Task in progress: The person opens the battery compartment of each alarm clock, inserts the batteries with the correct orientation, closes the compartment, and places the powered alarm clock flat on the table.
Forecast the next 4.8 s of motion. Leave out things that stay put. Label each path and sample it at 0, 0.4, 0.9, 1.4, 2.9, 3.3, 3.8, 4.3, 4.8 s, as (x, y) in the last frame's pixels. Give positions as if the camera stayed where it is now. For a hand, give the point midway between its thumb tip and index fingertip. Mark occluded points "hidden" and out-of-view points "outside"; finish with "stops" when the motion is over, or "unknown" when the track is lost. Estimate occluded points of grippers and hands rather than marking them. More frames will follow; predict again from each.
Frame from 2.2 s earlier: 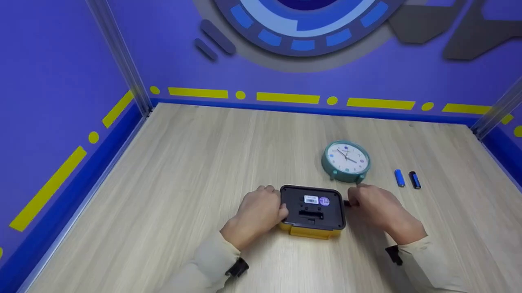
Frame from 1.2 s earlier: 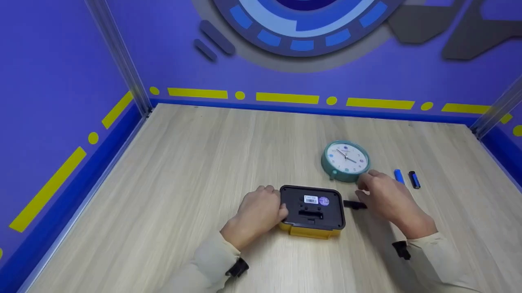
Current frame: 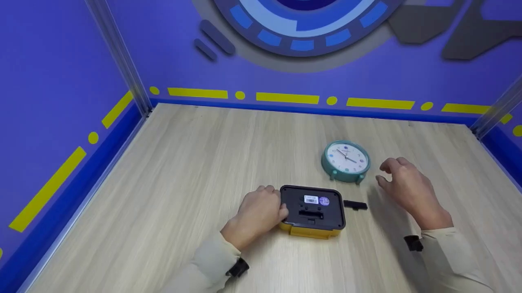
right hand: (382, 178) (392, 173) (403, 173) (403, 177) (402, 188) (400, 189) (398, 181) (398, 179) (394, 179)

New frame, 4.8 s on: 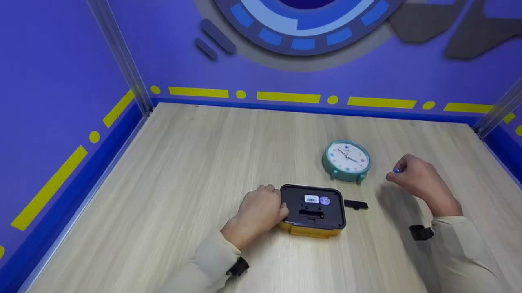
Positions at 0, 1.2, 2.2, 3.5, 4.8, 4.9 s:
blue battery: (397, 171) (388, 187) (388, 182) (368, 178) (337, 195) (335, 196)
right hand: (395, 178) (396, 193) (396, 188) (369, 183) (340, 201) (338, 202)

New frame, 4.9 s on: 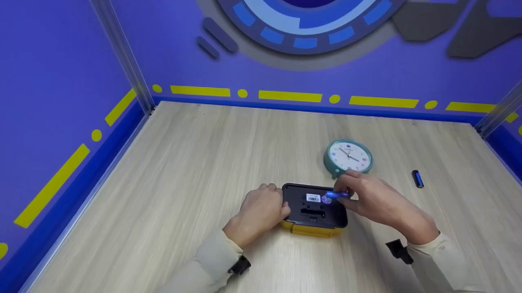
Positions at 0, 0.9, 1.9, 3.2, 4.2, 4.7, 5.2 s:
blue battery: (337, 195) (325, 207) (316, 213) (314, 213) stops
right hand: (339, 201) (329, 212) (319, 216) (327, 216) (325, 215) (338, 199) (338, 207)

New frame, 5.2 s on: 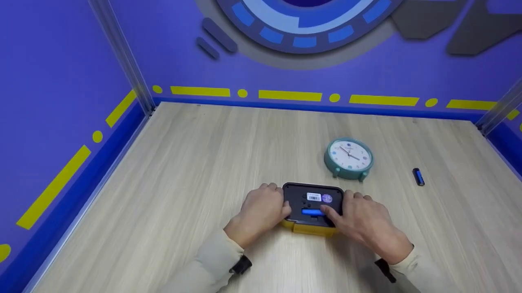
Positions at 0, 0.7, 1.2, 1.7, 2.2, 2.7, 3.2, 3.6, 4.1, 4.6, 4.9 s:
right hand: (339, 206) (338, 207) (339, 207) (338, 209) (338, 209) (338, 208) (338, 209) (348, 206) (360, 202) (360, 203) (357, 205)

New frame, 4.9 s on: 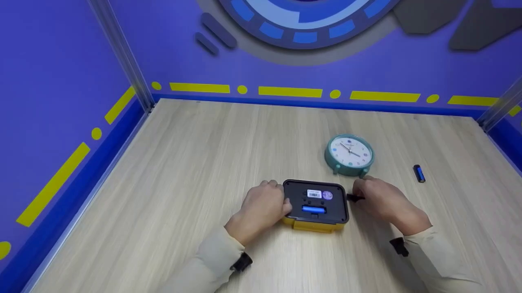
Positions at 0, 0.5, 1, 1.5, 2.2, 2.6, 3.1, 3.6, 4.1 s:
black battery cover: (355, 198) (354, 196) (356, 194) (356, 194) (353, 188) (348, 187) (341, 188) (330, 193) (321, 197)
right hand: (357, 202) (356, 201) (358, 199) (358, 199) (359, 195) (355, 195) (350, 196) (339, 202) (330, 207)

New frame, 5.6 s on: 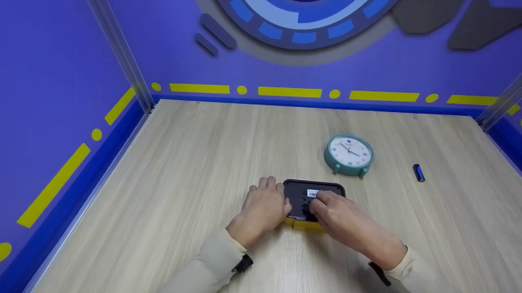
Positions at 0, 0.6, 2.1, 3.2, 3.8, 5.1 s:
right hand: (316, 216) (314, 216) (328, 200) (336, 208) (337, 207) (340, 201)

